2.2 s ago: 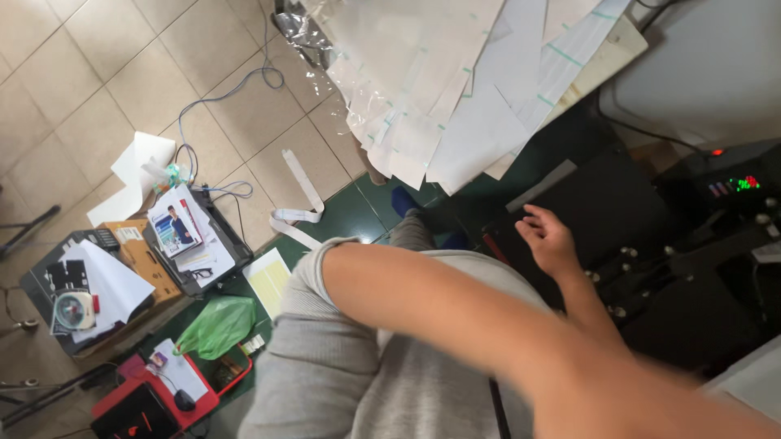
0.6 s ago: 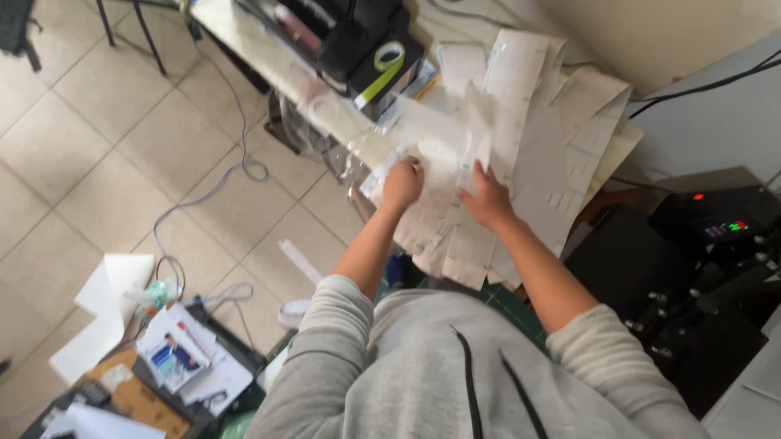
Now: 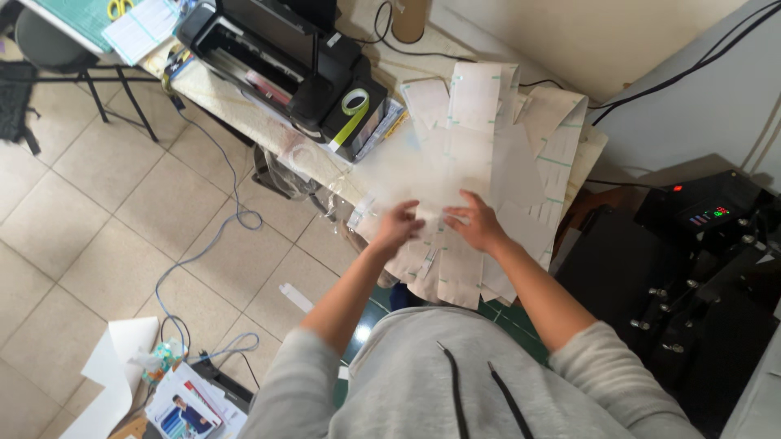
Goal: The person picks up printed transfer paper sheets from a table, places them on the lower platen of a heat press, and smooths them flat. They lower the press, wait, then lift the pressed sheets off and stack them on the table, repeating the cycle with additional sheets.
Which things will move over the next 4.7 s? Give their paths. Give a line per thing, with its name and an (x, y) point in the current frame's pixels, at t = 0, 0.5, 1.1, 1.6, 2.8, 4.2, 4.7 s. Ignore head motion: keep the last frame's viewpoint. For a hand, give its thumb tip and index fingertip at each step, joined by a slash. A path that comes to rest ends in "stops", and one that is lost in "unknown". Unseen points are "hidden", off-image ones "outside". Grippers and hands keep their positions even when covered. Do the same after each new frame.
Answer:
white tissue: (427, 217) outside (535, 378) (489, 347) hidden hidden hidden
left hand: (424, 219)/(421, 204) outside/(555, 426) outside (429, 326)/(443, 330) (553, 352)/(550, 347) (691, 418)/(696, 418) (664, 364)/(660, 341)
right hand: (443, 217)/(444, 204) (491, 240)/(495, 234) (512, 275)/(516, 270) (499, 275)/(503, 269) (589, 423)/(597, 411) outside (724, 428)/(724, 409)

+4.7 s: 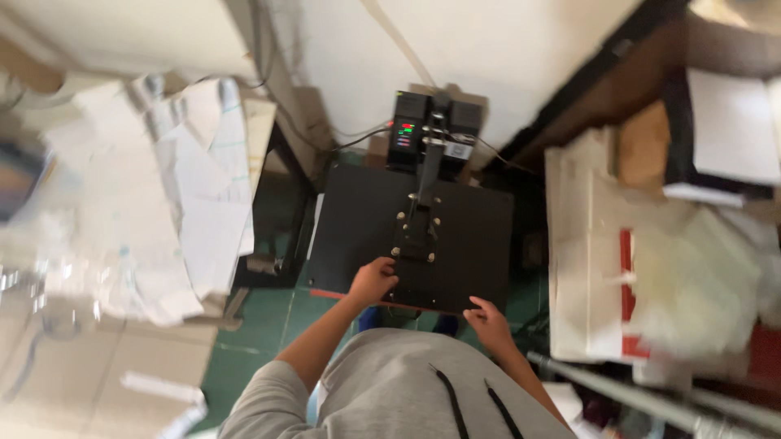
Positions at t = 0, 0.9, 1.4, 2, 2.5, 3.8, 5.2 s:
left hand: (400, 277)/(396, 258) (357, 288)/(335, 279) (375, 296)/(355, 276) (370, 291)/(359, 277) (398, 302)/(394, 296) (379, 346)/(374, 340) (408, 311)/(403, 306)
right hand: (460, 307)/(467, 290) (433, 281)/(428, 262) (412, 282)/(405, 270) (428, 323)/(428, 319) (462, 389)/(463, 391) (483, 360)/(484, 355) (438, 334)/(446, 316)

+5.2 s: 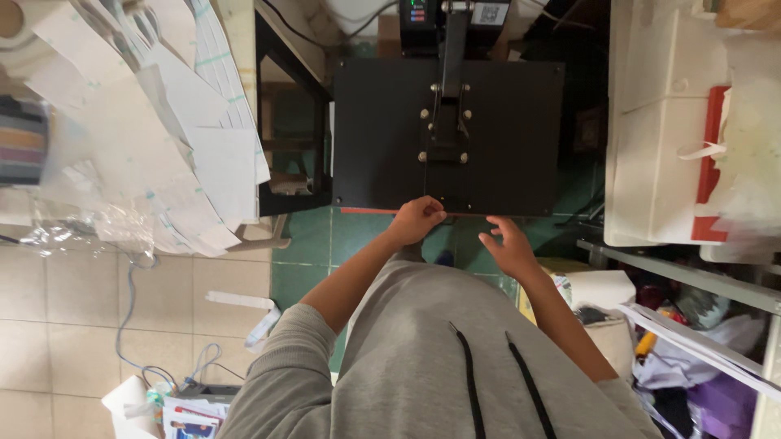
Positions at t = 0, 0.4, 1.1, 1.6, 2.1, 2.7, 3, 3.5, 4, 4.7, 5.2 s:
left hand: (444, 215)/(440, 210) (453, 214)/(448, 208) (453, 231)/(447, 222) (451, 240)/(445, 233) (453, 236)/(447, 230) (471, 231)/(471, 225) (472, 243)/(474, 236) (475, 262)/(472, 249) (439, 257)/(439, 237) (377, 209)/(372, 193) (369, 207)/(369, 197)
right hand: (479, 235)/(487, 215) (487, 228)/(490, 213) (504, 246)/(502, 234) (500, 241)/(499, 227) (498, 239)/(496, 226) (507, 258)/(503, 241) (504, 268)/(506, 252) (510, 265)/(503, 259) (481, 267)/(494, 243) (421, 217)/(436, 190) (421, 224)/(438, 209)

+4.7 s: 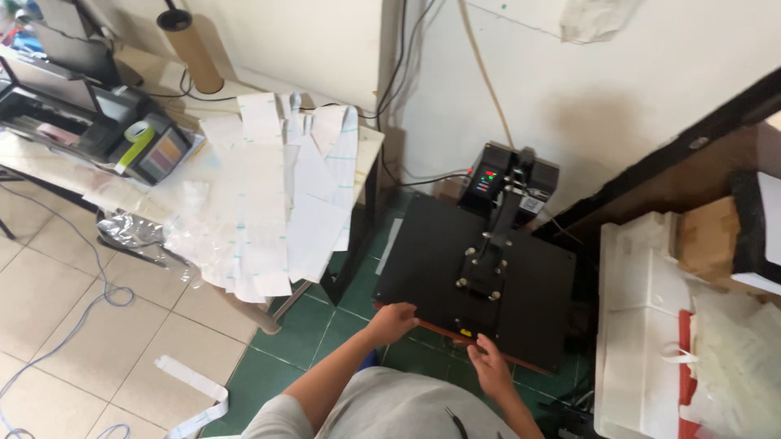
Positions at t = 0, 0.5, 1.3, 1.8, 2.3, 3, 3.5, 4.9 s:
left hand: (420, 320)/(416, 306) (413, 316)/(411, 309) (424, 306)/(418, 297) (461, 303)/(459, 290) (474, 313)/(474, 305) (515, 326)/(520, 315) (525, 313)/(531, 304) (477, 345)/(477, 345)
right hand: (463, 336)/(475, 320) (458, 345)/(468, 340) (459, 319)/(465, 312) (484, 307)/(487, 300) (499, 317)/(506, 311) (528, 341)/(547, 338) (534, 339)/(554, 334) (511, 291)/(501, 300)

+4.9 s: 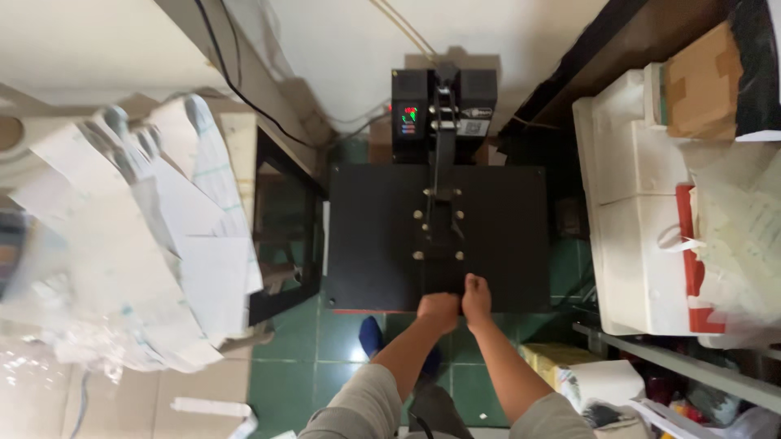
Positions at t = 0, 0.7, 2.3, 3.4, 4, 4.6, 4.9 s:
black heat press upper platen with lever handle: (437, 238) (433, 239) hidden (452, 220) stops
red sliding lower platen: hidden hidden (446, 318) (437, 305) (437, 328) (430, 331) (430, 331)
right hand: (468, 255)/(463, 262) (459, 257)/(447, 280) unknown

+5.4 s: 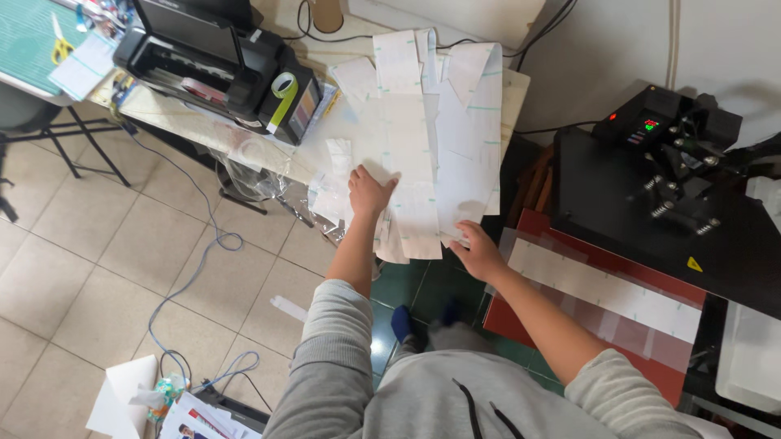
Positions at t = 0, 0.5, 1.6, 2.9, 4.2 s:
translucent white sheet: (384, 146) (400, 144) (510, 279) (653, 417) outside
left hand: (402, 176)/(357, 158) (398, 165)/(376, 157) (427, 259)/(435, 256) (612, 418)/(605, 412) (609, 360)/(599, 331)
right hand: (443, 238)/(449, 217) (421, 168)/(454, 148) (501, 303)/(503, 295) outside outside

